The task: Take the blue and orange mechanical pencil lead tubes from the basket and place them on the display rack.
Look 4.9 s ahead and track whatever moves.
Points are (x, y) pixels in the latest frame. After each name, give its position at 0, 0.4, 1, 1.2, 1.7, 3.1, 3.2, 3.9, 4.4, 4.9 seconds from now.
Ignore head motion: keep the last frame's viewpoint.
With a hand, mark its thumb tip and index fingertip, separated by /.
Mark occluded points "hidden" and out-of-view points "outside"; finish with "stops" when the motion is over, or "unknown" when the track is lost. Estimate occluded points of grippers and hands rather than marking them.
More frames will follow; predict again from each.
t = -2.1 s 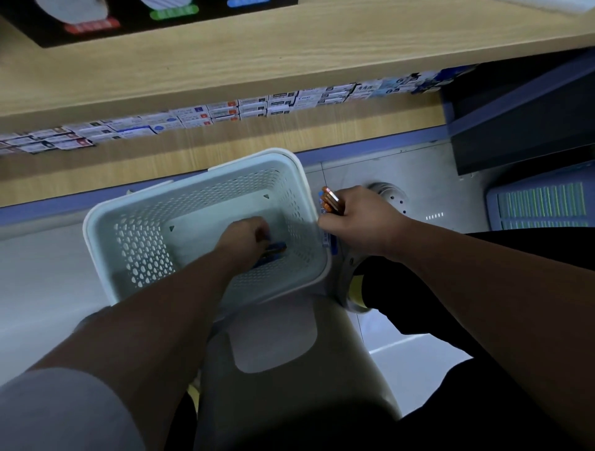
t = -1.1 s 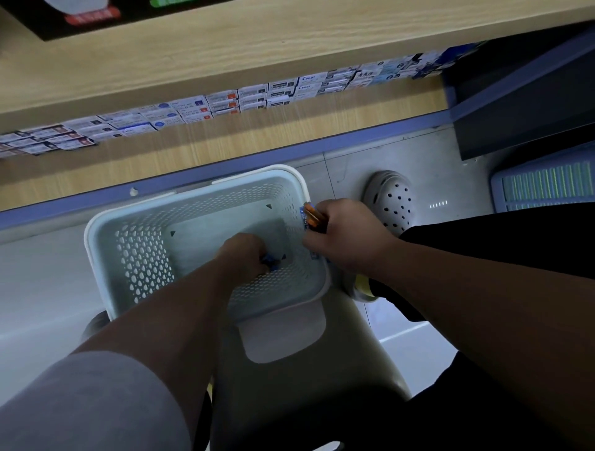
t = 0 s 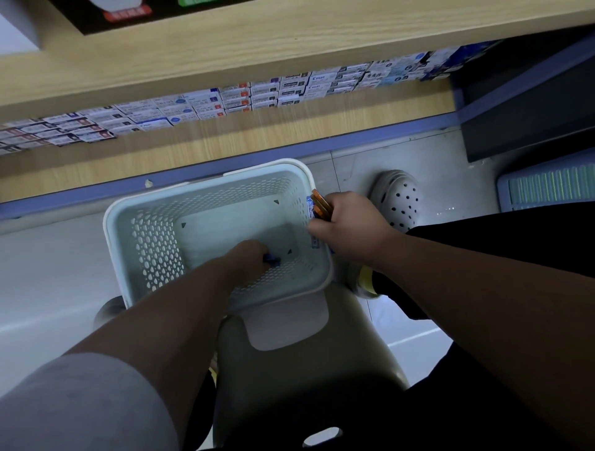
bunch of blue and orange lead tubes: (318, 210) (318, 210) (323, 189) (305, 141) outside hidden hidden outside outside hidden
small bunch of blue and orange lead tubes: (271, 259) (265, 261) (266, 237) (246, 200) (80, 81) outside outside (50, 10) (80, 23) outside
left hand: (277, 262)/(262, 262) (272, 266)/(257, 267) (265, 248)/(261, 248) (259, 206)/(266, 201) (99, 9)/outside unknown
right hand: (312, 221)/(328, 227) (311, 220)/(327, 226) (308, 192)/(326, 201) (284, 139)/(296, 153) outside unknown

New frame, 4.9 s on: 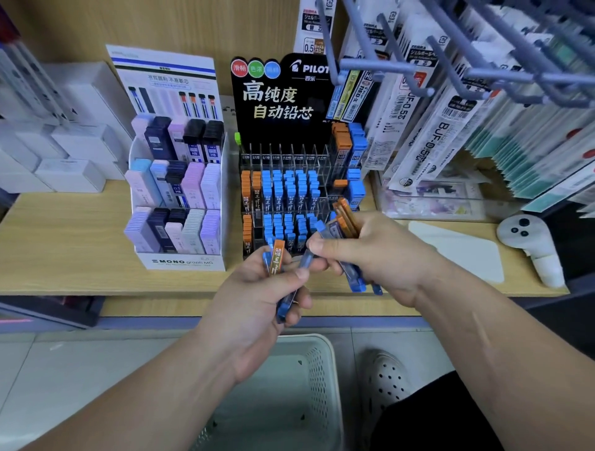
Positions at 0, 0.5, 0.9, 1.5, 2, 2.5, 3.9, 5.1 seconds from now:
bunch of blue and orange lead tubes: (346, 237) (362, 221) (343, 253) (342, 241) (348, 207) (341, 203) (346, 225) (330, 217)
small bunch of blue and orange lead tubes: (276, 270) (273, 277) (246, 254) (266, 256) (266, 280) (272, 281) (285, 269) (278, 277)
blue lead tube: (297, 279) (310, 251) (290, 256) (299, 289) (318, 231) (316, 231) hidden hidden
blue lead tube: hidden hidden hidden hidden hidden hidden (311, 255) (312, 242)
left hand: (311, 274)/(295, 259) (296, 258)/(307, 268) (277, 248)/(272, 242) (309, 258)/(307, 268) (274, 260)/(297, 266) (283, 255)/(304, 261) (315, 270)/(321, 263) (288, 260)/(307, 251)
right hand: (309, 244)/(317, 252) (327, 222)/(335, 232) (309, 273)/(310, 267) (313, 258)/(317, 256) (324, 217)/(332, 213) (317, 216)/(328, 214) (314, 239)/(325, 241) (308, 230)/(328, 226)

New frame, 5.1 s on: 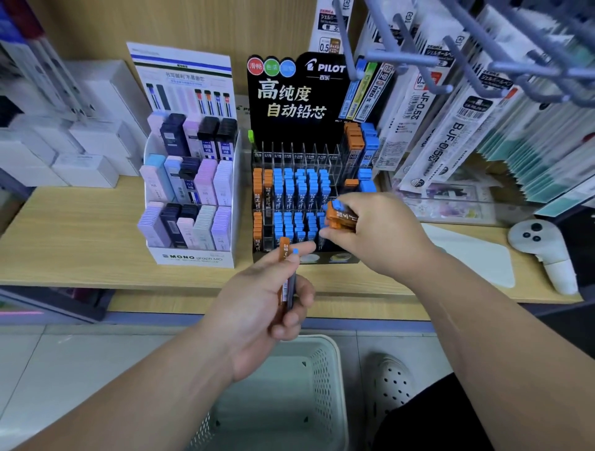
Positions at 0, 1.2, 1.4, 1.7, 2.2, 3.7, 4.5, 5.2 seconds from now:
bunch of blue and orange lead tubes: (340, 216) (349, 213) (351, 205) (363, 207) (411, 200) (415, 201) (418, 201) (397, 206)
orange lead tube: hidden (238, 222) (249, 206) (266, 195) (268, 184) hidden hidden hidden
blue lead tube: hidden (300, 247) (304, 242) (315, 242) (352, 222) (341, 163) (338, 176) hidden
left hand: (299, 258)/(318, 249) (240, 195)/(266, 209) (249, 185)/(261, 169) (255, 170)/(256, 165) (267, 171)/(268, 162) (340, 149)/(342, 143) (337, 173)/(342, 165) (363, 177)/(364, 187)
right hand: (318, 228)/(338, 225) (312, 215)/(327, 226) (314, 210)/(326, 219) (326, 210)/(346, 222) (368, 192)/(389, 211) (382, 196)/(388, 208) (382, 193)/(383, 199) (361, 200)/(369, 211)

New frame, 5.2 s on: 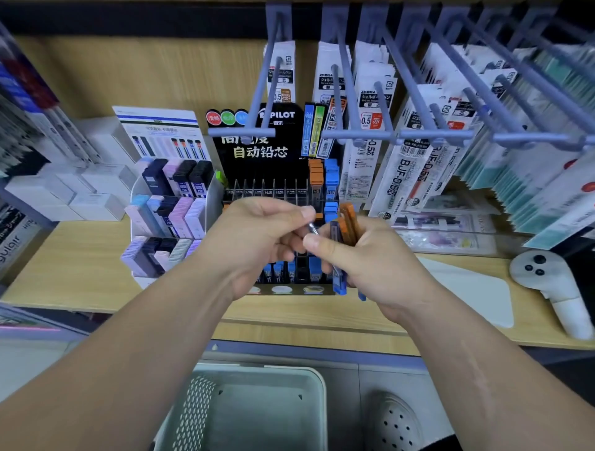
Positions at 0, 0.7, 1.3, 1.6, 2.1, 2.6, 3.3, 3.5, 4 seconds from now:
bunch of blue and orange lead tubes: (344, 242) (401, 235) (380, 239) (362, 240) (377, 230) (397, 224) stops
blue lead tube: (313, 230) (302, 209) hidden hidden hidden hidden hidden hidden hidden
wide blue lead case: hidden hidden hidden hidden (349, 236) (299, 224) (310, 237) (310, 243) (317, 245)
left hand: (311, 214)/(313, 223) (300, 192)/(304, 188) (306, 206)/(301, 210) (329, 186)/(324, 202) (336, 257)/(343, 258) (287, 207)/(295, 207) (306, 220)/(312, 218) (308, 239)/(312, 240) (313, 243)/(316, 243)
right hand: (306, 237)/(318, 246) (370, 210)/(364, 226) (346, 234)/(346, 236) (339, 236)/(318, 234) (346, 215)/(332, 223) (370, 210)/(352, 220) stops

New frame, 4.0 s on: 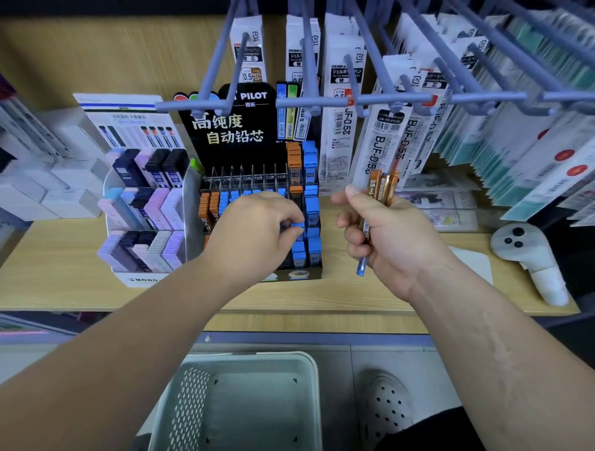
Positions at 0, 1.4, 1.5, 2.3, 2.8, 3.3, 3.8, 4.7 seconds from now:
bunch of blue and orange lead tubes: (376, 205) (356, 214) (360, 211) (337, 230) (335, 223) (334, 224) (354, 214) (286, 214)
wide blue lead case: (297, 229) (295, 206) (295, 208) hidden hidden hidden hidden hidden
orange lead tube: hidden hidden hidden hidden (305, 222) (281, 213) (274, 207) (206, 216)
left hand: (294, 227)/(297, 227) (295, 196)/(292, 192) (294, 197)/(293, 193) (303, 191)/(308, 201) (286, 193)/(289, 195) (262, 191)/(261, 185) (267, 186)/(266, 182) (199, 195)/(201, 193)
right hand: (346, 190)/(332, 202) (320, 210)/(308, 219) (325, 204)/(313, 214) (300, 237)/(295, 244) (307, 213)/(288, 232) (303, 218)/(294, 232) (326, 204)/(313, 217) (258, 210)/(246, 225)

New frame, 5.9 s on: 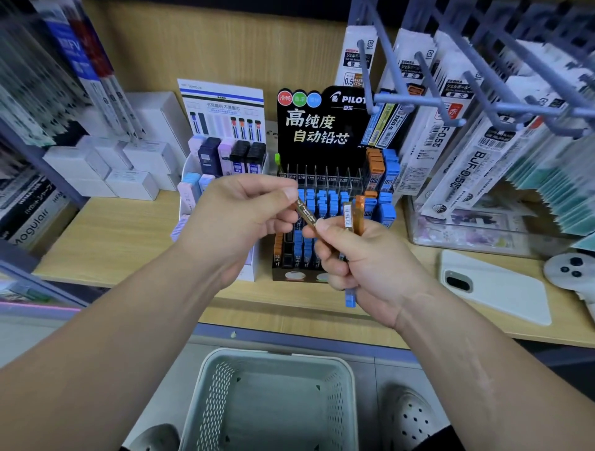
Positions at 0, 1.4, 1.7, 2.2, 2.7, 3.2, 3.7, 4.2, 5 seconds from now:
bunch of blue and orange lead tubes: (353, 232) (332, 257) (339, 245) (399, 241) (377, 232) (375, 228) (383, 229) (371, 234) (346, 264)
orange lead tube: hidden hidden hidden (348, 226) (336, 247) (276, 224) (286, 232) (288, 237) hidden
left hand: (289, 192)/(296, 188) (290, 228)/(286, 231) (326, 212)/(328, 225) (327, 212)/(335, 214) (327, 260)/(354, 219) (272, 210)/(271, 207) (285, 222)/(286, 216) (285, 218)/(291, 212) (334, 224)/(333, 223)
right hand: (317, 227)/(306, 237) (322, 263)/(343, 278) (317, 255)/(342, 274) (351, 243)/(360, 252) (347, 225)/(333, 233) (349, 220)/(331, 226) (356, 222)/(338, 227) (344, 231)/(327, 240) (312, 261)/(297, 266)

